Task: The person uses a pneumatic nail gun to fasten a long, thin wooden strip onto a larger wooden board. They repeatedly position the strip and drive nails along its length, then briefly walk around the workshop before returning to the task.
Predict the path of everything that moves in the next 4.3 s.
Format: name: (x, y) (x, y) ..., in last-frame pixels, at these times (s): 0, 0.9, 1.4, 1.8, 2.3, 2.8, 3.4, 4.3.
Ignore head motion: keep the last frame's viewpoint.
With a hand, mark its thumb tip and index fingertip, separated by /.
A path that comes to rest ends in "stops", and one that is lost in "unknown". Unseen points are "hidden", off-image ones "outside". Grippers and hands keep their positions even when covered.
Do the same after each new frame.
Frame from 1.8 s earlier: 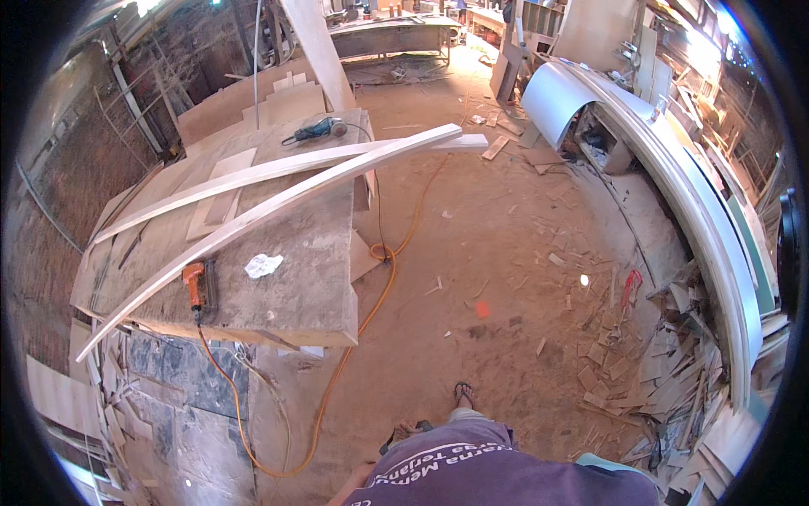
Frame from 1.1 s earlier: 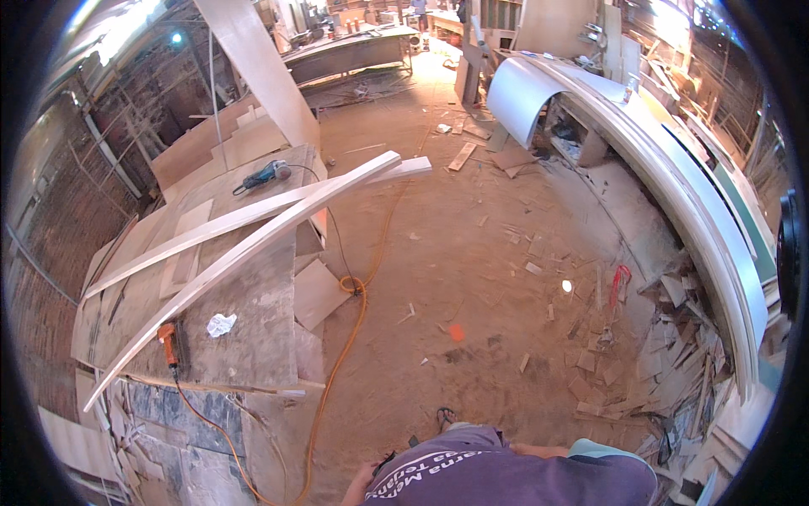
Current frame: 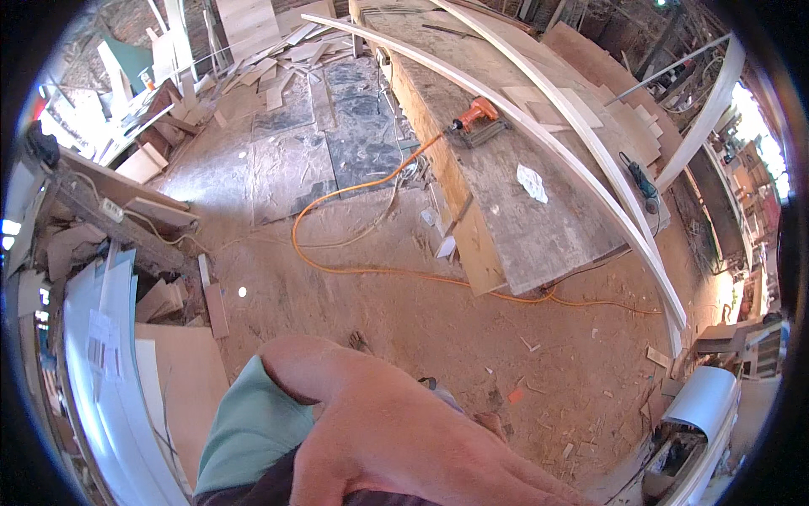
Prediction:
long pale wooden strip: (537, 130) (537, 130) (537, 130) (537, 130) (537, 130) (537, 130) (361, 39) (367, 32)
left hand: outside (245, 191)/(255, 191) (243, 273)/(243, 280) (227, 222)/(228, 225) (218, 135)/(217, 138) (274, 78)/(275, 73) (328, 40)/(342, 29) (336, 25)/(344, 26)
right hand: (470, 416)/(473, 417) (422, 306)/(427, 308) (348, 175)/(356, 180) (348, 181)/(352, 185) (308, 160)/(315, 165) (358, 67)/(371, 58) (373, 48)/(376, 40) (379, 33)/(383, 34)

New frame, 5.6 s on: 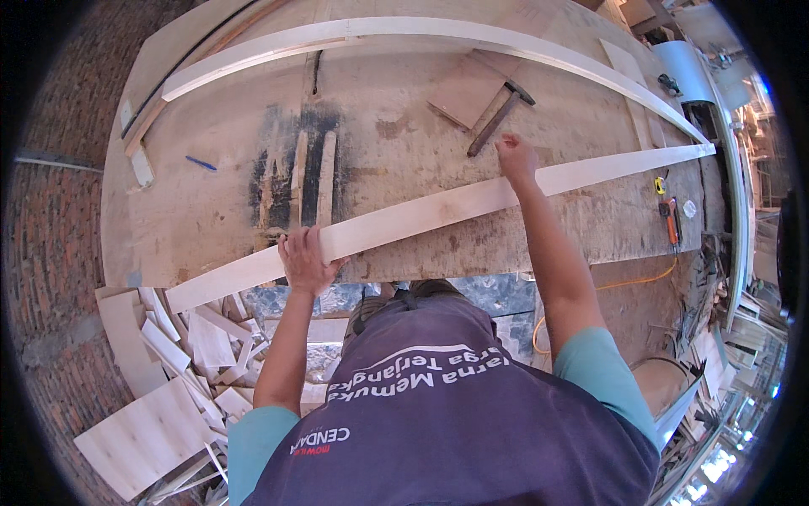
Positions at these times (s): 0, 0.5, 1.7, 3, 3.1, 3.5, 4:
long pale wooden strip: (449, 206) (439, 217) (421, 198) (430, 199) (431, 199) (431, 199) (438, 199)
hammer with dark handle: (497, 119) (515, 114) (429, 249) (461, 235) (456, 230) (472, 227) (502, 219)
right hand: (494, 146)/(503, 137) (501, 124)/(504, 127) (434, 260)/(445, 250) (464, 248)/(468, 237) (465, 248)/(468, 237) (476, 243)/(480, 237) (502, 237)/(508, 228)

